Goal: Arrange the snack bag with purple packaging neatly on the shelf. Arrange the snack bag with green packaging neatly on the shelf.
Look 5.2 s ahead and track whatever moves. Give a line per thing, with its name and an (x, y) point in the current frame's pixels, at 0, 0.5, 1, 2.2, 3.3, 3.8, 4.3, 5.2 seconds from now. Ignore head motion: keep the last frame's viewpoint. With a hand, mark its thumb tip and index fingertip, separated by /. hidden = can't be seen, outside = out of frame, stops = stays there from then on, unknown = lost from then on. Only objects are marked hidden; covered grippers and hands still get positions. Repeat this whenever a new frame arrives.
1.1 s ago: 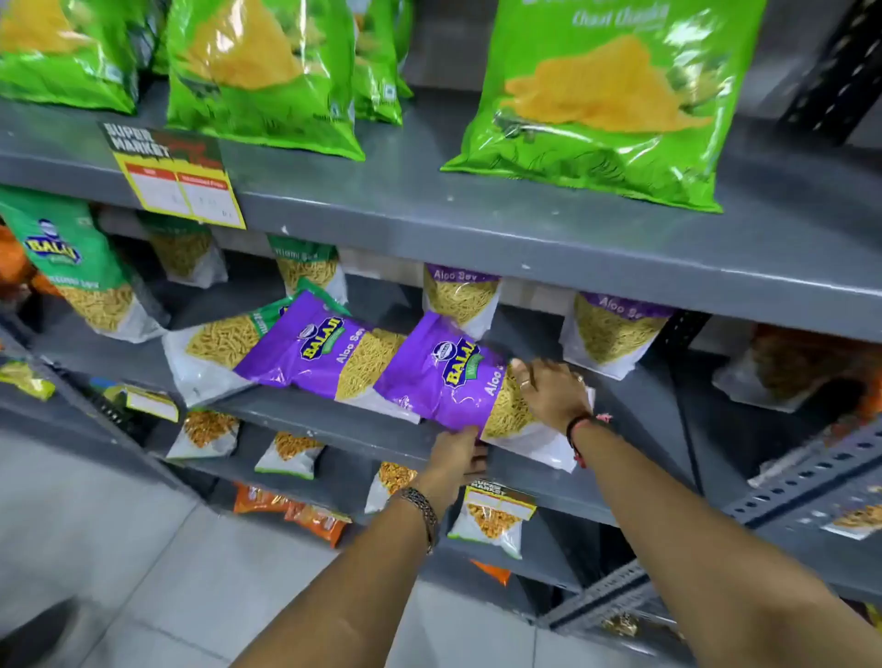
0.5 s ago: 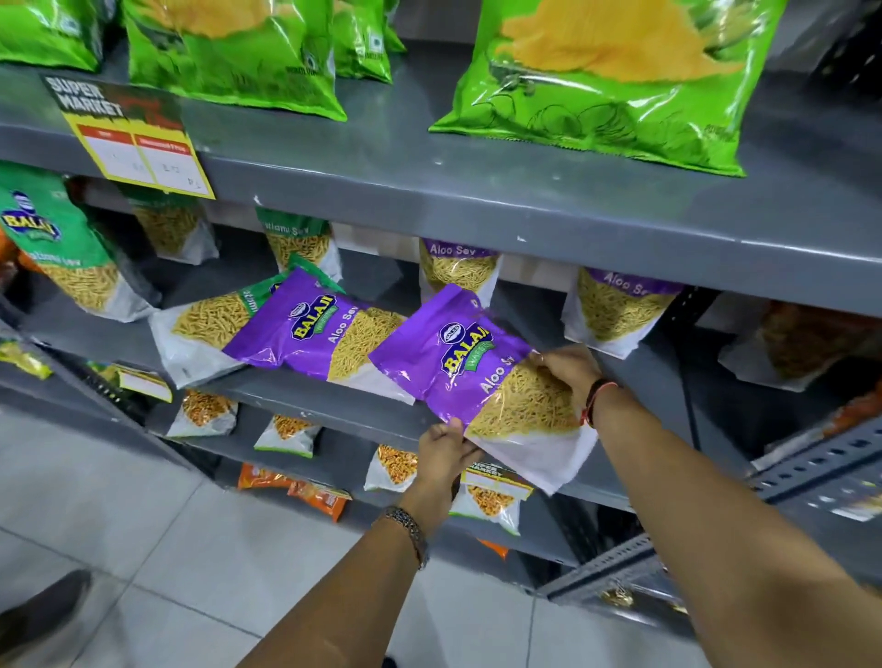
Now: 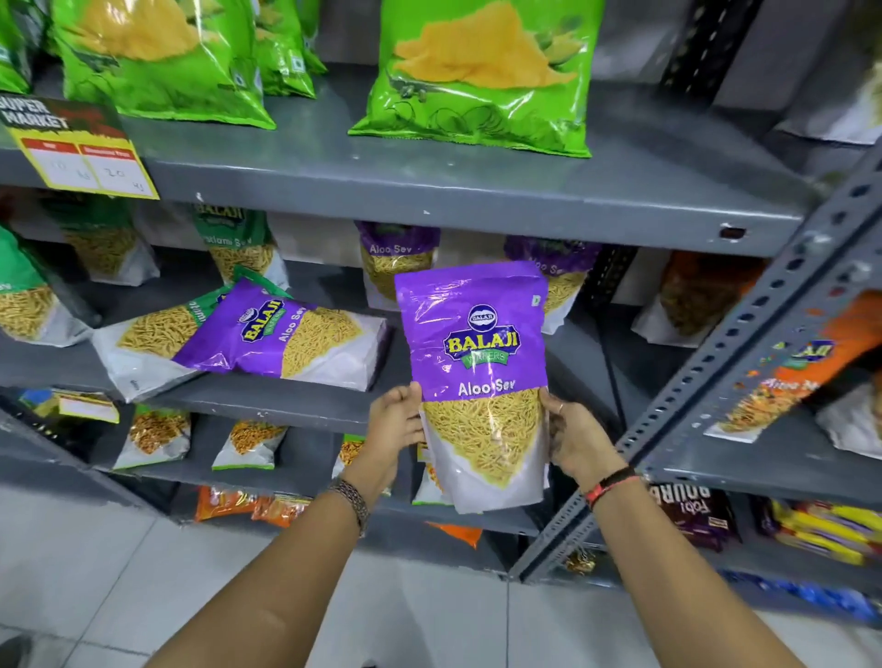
purple Aloo Sev snack bag: (480, 388) (510, 358) (524, 329) (530, 333) stops
purple Aloo Sev snack bag: (283, 337) (283, 337) (283, 337) (285, 341) (339, 350) (381, 310) stops
green Ratlami Sev snack bag: (163, 337) (163, 337) (163, 337) (163, 337) (163, 337) (163, 337) (177, 318) (196, 339)
left hand: (420, 386)/(423, 398) (445, 350)/(452, 355) (465, 313)/(470, 317) (268, 371)/(263, 376) (288, 324)/(281, 340) (336, 281)/(329, 289) (244, 292)/(250, 289) (164, 322)/(171, 338)
right hand: (533, 394)/(526, 403) (563, 380)/(558, 374) (566, 346)/(569, 342) (316, 297)/(341, 308) (390, 385)/(383, 394) (425, 340)/(423, 329) (347, 382)/(342, 378) (230, 389)/(220, 378)

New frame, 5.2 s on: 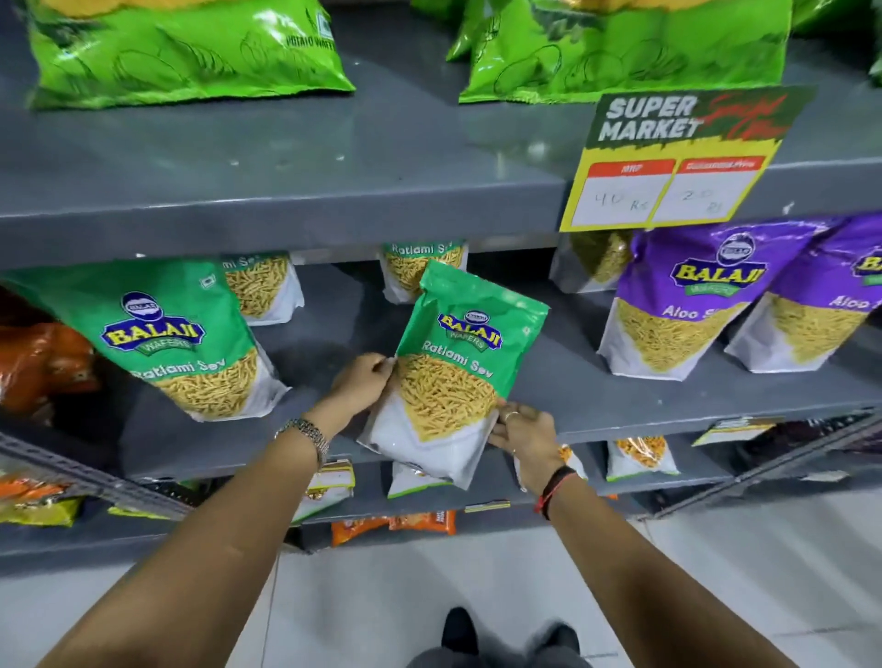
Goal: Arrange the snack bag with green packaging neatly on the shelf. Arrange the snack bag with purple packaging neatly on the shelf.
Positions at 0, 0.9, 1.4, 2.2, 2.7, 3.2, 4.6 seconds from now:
purple Aloo Sev snack bag: (823, 300) (823, 300) (823, 300) (823, 300) (823, 300) (823, 300) (858, 278)
purple Aloo Sev snack bag: (686, 299) (686, 299) (686, 299) (686, 299) (686, 299) (682, 292) (661, 295)
green Ratlami Sev snack bag: (452, 372) (511, 319) (500, 322) (437, 316) stops
left hand: (393, 358)/(393, 375) (440, 324)/(447, 335) (441, 330)/(445, 328) (417, 387)/(414, 390) (618, 328)/(618, 336) (619, 332)/(644, 345) (818, 330)/(827, 327)
right hand: (505, 419)/(491, 409) (569, 328)/(564, 327) (545, 343)/(534, 337) (558, 360)/(553, 354) (737, 344)/(741, 353) (708, 330)/(689, 329) (880, 312)/outside

